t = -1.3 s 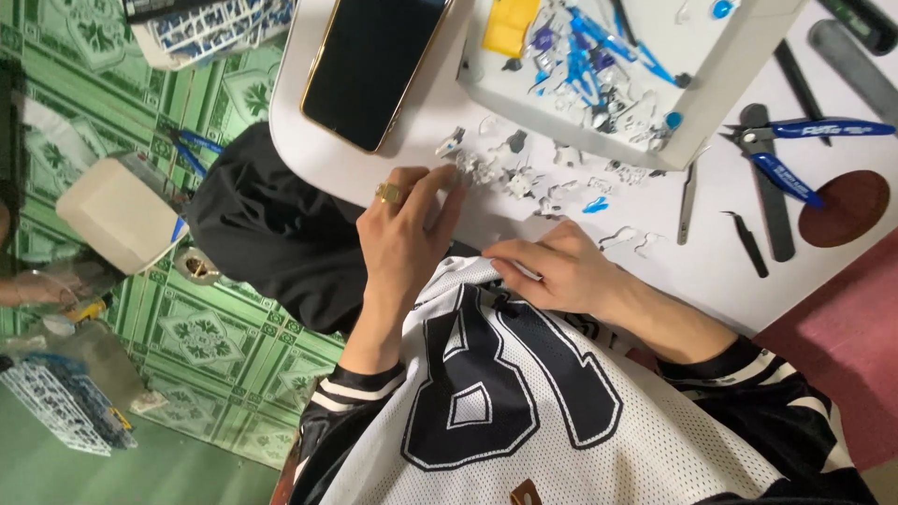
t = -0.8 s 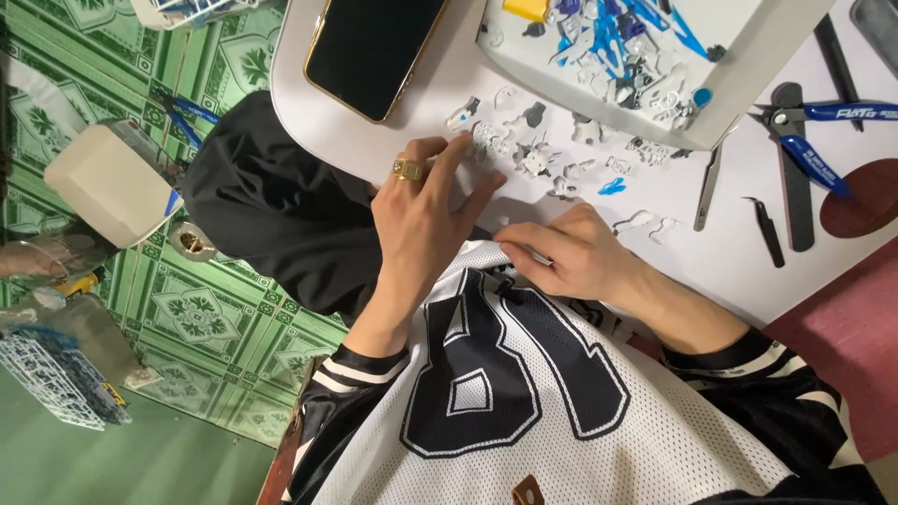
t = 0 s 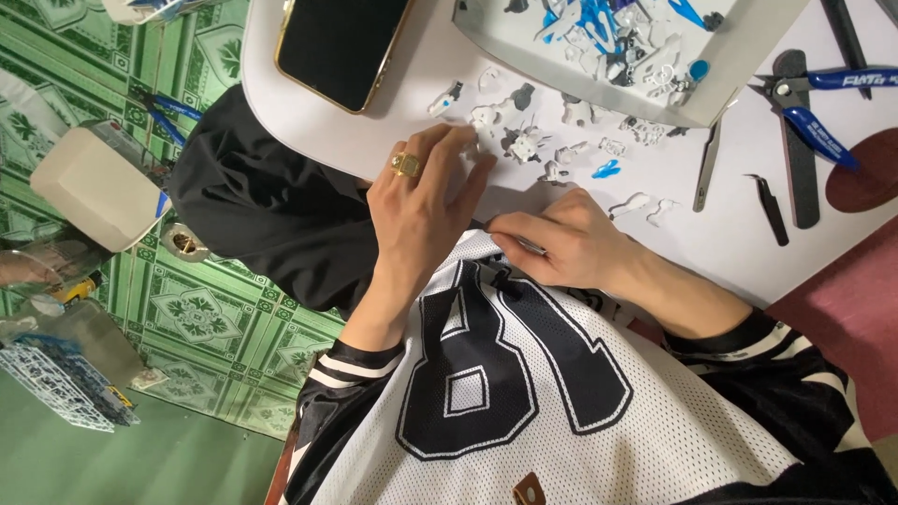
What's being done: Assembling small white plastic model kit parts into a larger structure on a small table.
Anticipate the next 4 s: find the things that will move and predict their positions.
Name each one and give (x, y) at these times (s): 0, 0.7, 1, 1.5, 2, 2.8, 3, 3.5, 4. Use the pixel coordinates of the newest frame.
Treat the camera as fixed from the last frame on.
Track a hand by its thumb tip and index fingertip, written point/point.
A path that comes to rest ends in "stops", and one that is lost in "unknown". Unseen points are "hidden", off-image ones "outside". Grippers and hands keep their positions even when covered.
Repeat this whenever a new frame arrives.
small white round plastic part: (484, 116) (484, 116) (484, 116) (458, 144) (465, 157) (498, 193) (507, 205) (529, 208) (534, 212)
small white plastic shell piece: (471, 149) hidden hidden hidden hidden (496, 219) (496, 213) (495, 197) (507, 211)
left hand: (488, 151)/(476, 131) (463, 151)/(470, 135) (464, 154)/(467, 143) (443, 165)/(450, 151) (448, 157)/(461, 142) (493, 202)/(497, 182) (500, 213)/(507, 192) (498, 211)/(506, 181) (510, 219)/(517, 191)
right hand: (501, 231)/(489, 227) (495, 236)/(487, 233) (492, 235)/(484, 233) (495, 235)/(486, 230) (495, 236)/(486, 231) (513, 210)/(512, 174) (510, 213)/(513, 184) (523, 213)/(532, 195) (526, 217)/(539, 201)

